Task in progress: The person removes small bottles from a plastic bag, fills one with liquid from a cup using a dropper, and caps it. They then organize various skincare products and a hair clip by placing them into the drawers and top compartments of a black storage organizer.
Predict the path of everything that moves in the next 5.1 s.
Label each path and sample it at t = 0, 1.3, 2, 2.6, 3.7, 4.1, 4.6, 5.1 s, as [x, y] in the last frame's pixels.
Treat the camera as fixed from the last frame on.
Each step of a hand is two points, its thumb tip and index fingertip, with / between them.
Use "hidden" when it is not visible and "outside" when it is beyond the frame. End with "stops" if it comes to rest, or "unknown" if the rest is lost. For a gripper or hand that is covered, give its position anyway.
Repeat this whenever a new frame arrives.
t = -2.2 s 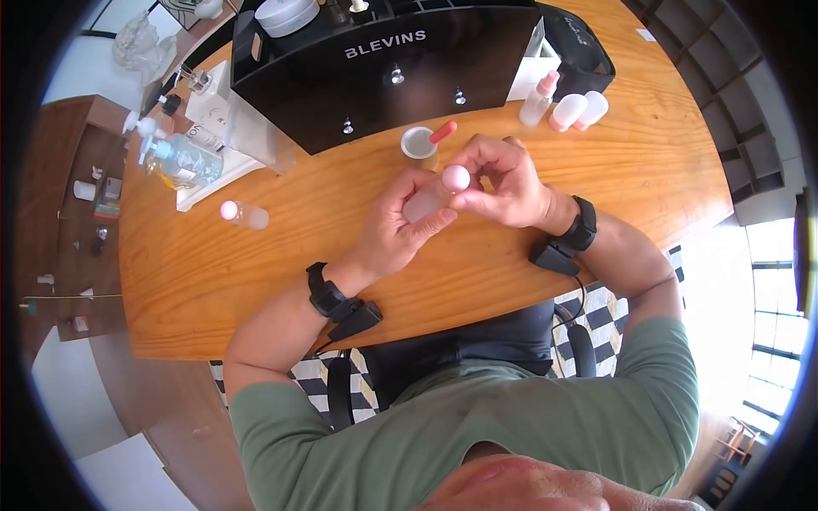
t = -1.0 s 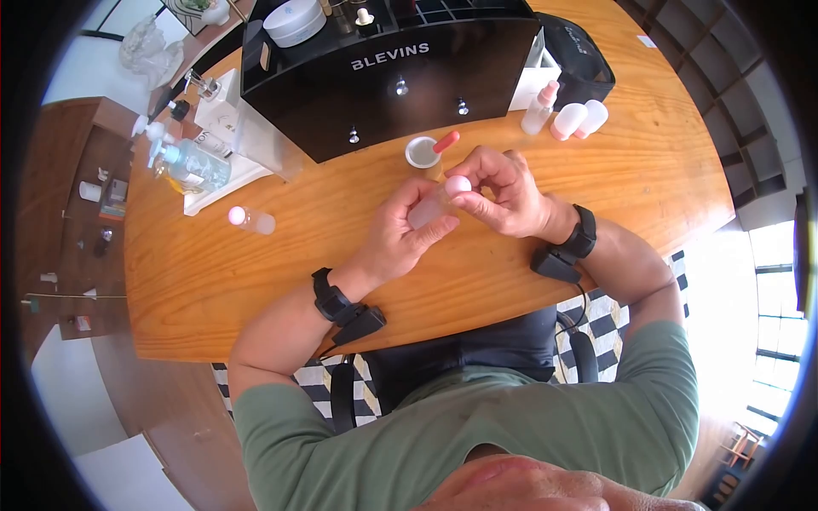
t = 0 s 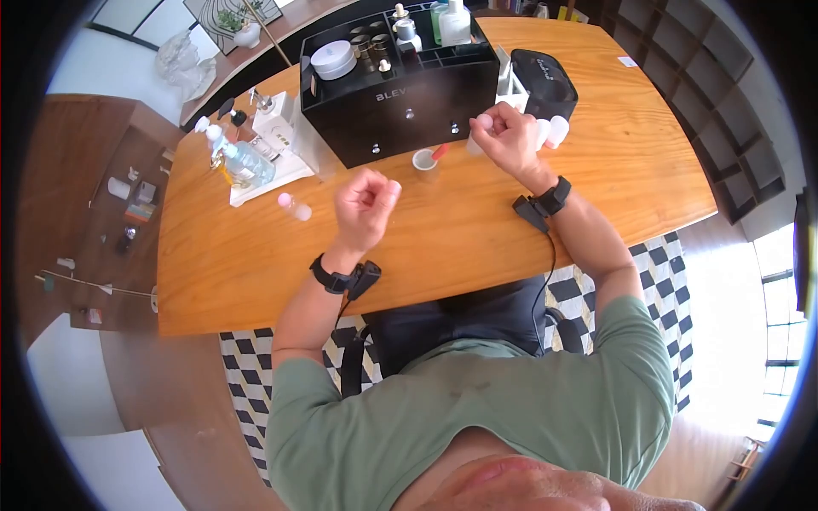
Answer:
small frosted bottle: [297, 208] [348, 210] [404, 225] [406, 223] [405, 215] [405, 215] stops
round pink bottle cap: [285, 201] [329, 186] [381, 195] [420, 203] [410, 204] [411, 206] [415, 203] [415, 198]
left hand: [397, 186]/[388, 196] [336, 192]/[342, 184] [399, 203]/[423, 214] [408, 213]/[425, 219] [423, 240]/[437, 221] [425, 236]/[438, 219] [425, 236]/[435, 217] [423, 231]/[433, 206]
right hand: [475, 121]/[488, 123] [469, 158]/[473, 158] [412, 191]/[426, 201] [413, 205]/[420, 203] [407, 220]/[405, 199] [407, 217]/[416, 206] [408, 213]/[416, 201] [409, 209]/[412, 195]

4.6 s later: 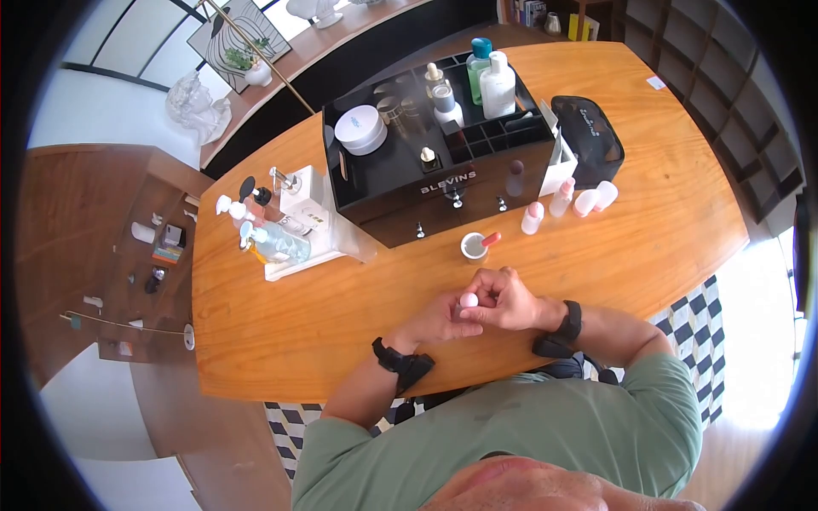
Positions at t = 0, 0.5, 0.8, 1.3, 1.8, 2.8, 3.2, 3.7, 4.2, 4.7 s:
small frosted bottle: [461, 309] [462, 305] [460, 304] [462, 301] [460, 296] [462, 299] [464, 300] [463, 299] [466, 298] [451, 295]
round pink bottle cap: [469, 300] [469, 296] [468, 295] [469, 293] [466, 285] [468, 290] [472, 294] [469, 291] [477, 282] [480, 272]
left hand: [480, 332]/[488, 309] [478, 327]/[485, 295] [478, 320]/[481, 292] [477, 319]/[479, 294] [474, 310]/[480, 289] [473, 314]/[468, 293] [473, 315]/[469, 295] [472, 315]/[472, 294] [475, 314]/[474, 292] [460, 309]/[459, 288]
right hand: [464, 314]/[470, 299] [465, 312]/[467, 295] [467, 307]/[466, 293] [468, 307]/[469, 292] [465, 301]/[473, 285] [469, 305]/[467, 290] [468, 309]/[465, 287] [468, 309]/[462, 285] [476, 300]/[464, 278] [480, 277]/[485, 277]

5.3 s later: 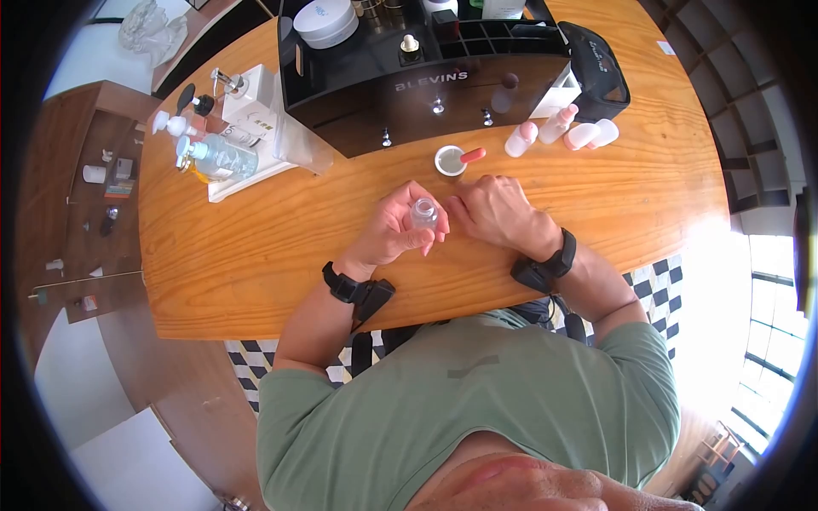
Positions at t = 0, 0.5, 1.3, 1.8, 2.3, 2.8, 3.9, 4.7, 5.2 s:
small frosted bottle: [423, 216] [421, 215] [425, 215] [425, 212] [422, 202] stops
dropper with red bulb: [470, 157] [470, 157] [471, 162] [482, 165] [496, 165] [496, 175] [498, 159] [475, 163] [459, 157]
left hand: [431, 233]/[433, 207] [430, 232]/[432, 206] [433, 234]/[434, 209] [436, 232]/[432, 209] [435, 217]/[429, 196] [435, 209]/[430, 188] stops
right hand: [456, 206]/[472, 206] [457, 198]/[475, 200] [467, 168]/[470, 157] [472, 164]/[477, 161] [483, 160]/[485, 158] [490, 168]/[487, 172] [492, 153]/[494, 153] [467, 164]/[471, 152] [460, 167]/[466, 153]

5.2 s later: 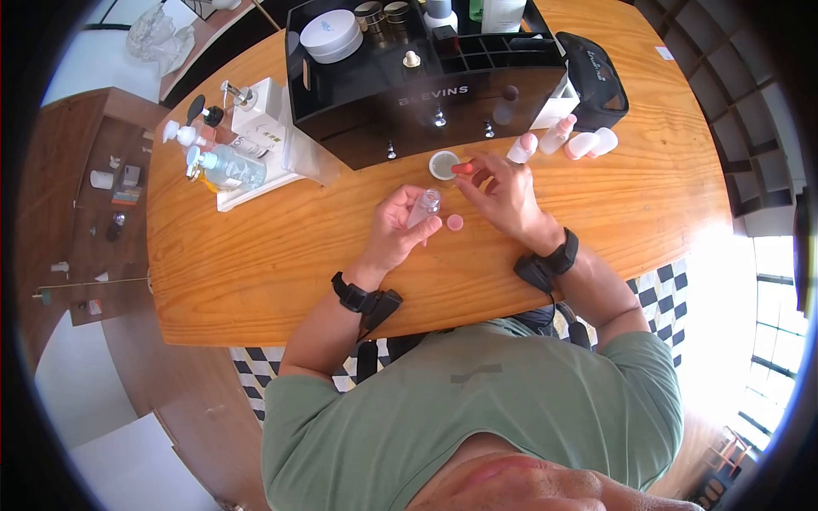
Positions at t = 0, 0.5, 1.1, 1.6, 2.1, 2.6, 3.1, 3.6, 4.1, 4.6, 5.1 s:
small frosted bottle: [424, 208] [413, 205] [425, 214] [428, 220] [437, 223] [440, 229] [440, 237] stops
round pink bottle cap: [455, 222] [455, 222] [458, 212] [457, 217] [461, 221] [462, 233] [459, 240] [454, 236] stops
left hand: [438, 219]/[432, 199] [426, 215]/[420, 196] [439, 223]/[436, 203] [438, 219]/[443, 215] [443, 230]/[451, 218] [445, 237]/[457, 222] [445, 241]/[457, 231] [446, 237]/[457, 234] [450, 235]/[452, 242] [449, 233]/[455, 236] [446, 236]/[456, 234]
right hand: [463, 179]/[468, 164] [459, 228]/[473, 212] [454, 218]/[456, 205] [455, 228]/[442, 198] [455, 235]/[455, 218] [461, 244]/[441, 224] [455, 252]/[451, 240] [455, 254]/[452, 236] [453, 250]/[464, 233] [456, 249]/[460, 232] [459, 245]/[462, 231]

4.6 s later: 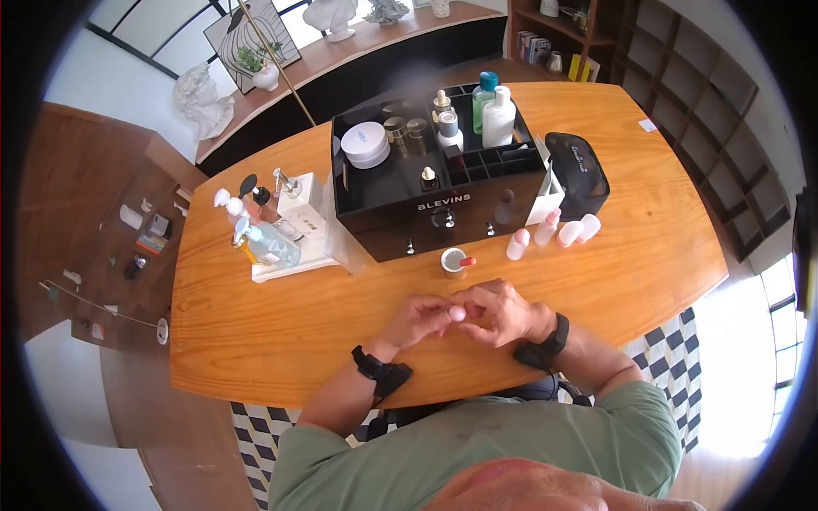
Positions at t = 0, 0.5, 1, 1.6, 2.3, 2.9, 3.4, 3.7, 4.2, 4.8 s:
left hand: [455, 313]/[461, 316] [453, 315]/[461, 315] [453, 317]/[463, 313] [451, 314]/[459, 312] [450, 318]/[461, 309] [450, 319]/[461, 307] [452, 321]/[462, 307] [450, 324]/[461, 305] [449, 325]/[460, 308] [452, 332]/[463, 312]

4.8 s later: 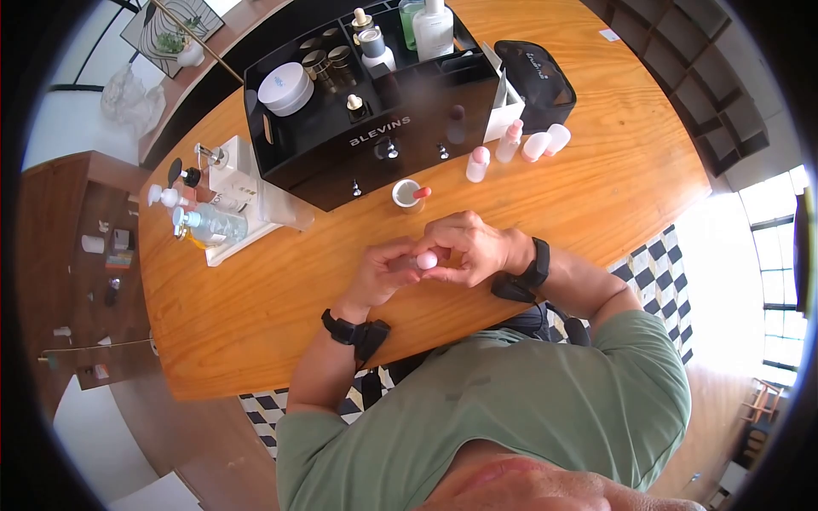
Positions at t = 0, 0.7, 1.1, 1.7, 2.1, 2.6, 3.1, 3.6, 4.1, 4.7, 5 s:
small frosted bottle: [409, 263] [411, 263] [454, 185] [444, 183] stops
round pink bottle cap: [427, 259] [431, 256] [471, 178] [446, 173] stops
dropper with red bulb: [421, 193] [421, 193] [421, 193] [421, 193] [421, 193] [421, 193] [421, 193] [422, 194] [422, 201] [243, 249] hidden
small white-rimmed cup: [408, 195] [408, 195] [408, 195] [408, 195] [408, 195] [408, 195] [408, 195] [409, 199] [405, 210] [236, 237] [231, 222]
left hand: [418, 278]/[428, 251] [416, 276]/[427, 249] [400, 255]/[413, 243] [404, 249]/[402, 243] [402, 242]/[401, 240] [402, 242]/[399, 242] [397, 232]/[386, 210] [416, 215]/[409, 186] [416, 222]/[398, 194] [249, 248]/[218, 230] [238, 227]/[210, 214]
right hand: [427, 275]/[426, 257] [429, 269]/[429, 254] [462, 181]/[470, 182] [447, 179]/[448, 178] [443, 183]/[444, 165] [442, 186]/[446, 155] [434, 252]/[449, 249] [437, 262]/[446, 254] stops

